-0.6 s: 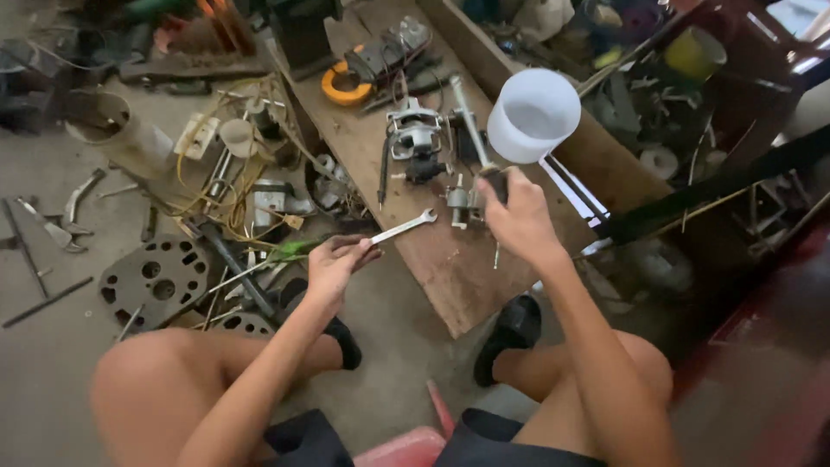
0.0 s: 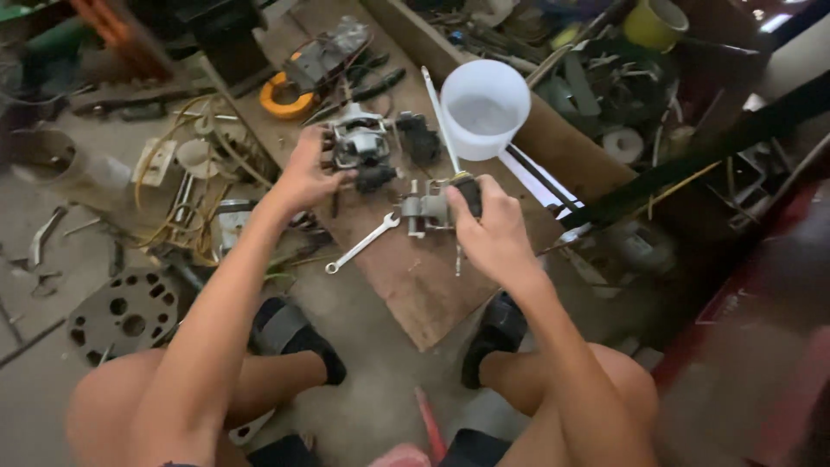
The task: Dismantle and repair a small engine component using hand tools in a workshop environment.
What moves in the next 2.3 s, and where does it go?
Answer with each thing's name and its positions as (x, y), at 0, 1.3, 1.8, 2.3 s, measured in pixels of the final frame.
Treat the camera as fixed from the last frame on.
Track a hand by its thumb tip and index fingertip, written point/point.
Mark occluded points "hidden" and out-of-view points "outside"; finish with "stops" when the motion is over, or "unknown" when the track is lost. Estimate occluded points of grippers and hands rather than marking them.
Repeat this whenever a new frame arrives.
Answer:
long screwdriver with black handle: (453, 153) (417, 222) (407, 231) (407, 230)
silver and black motor assembly with wires: (363, 144) (329, 190) (323, 189) (323, 185)
left hand: (349, 164)/(332, 126) (311, 178)/(295, 181) stops
right hand: (451, 189)/(466, 196) (431, 253)/(442, 235) (420, 254)/(435, 236) (421, 256)/(434, 240)

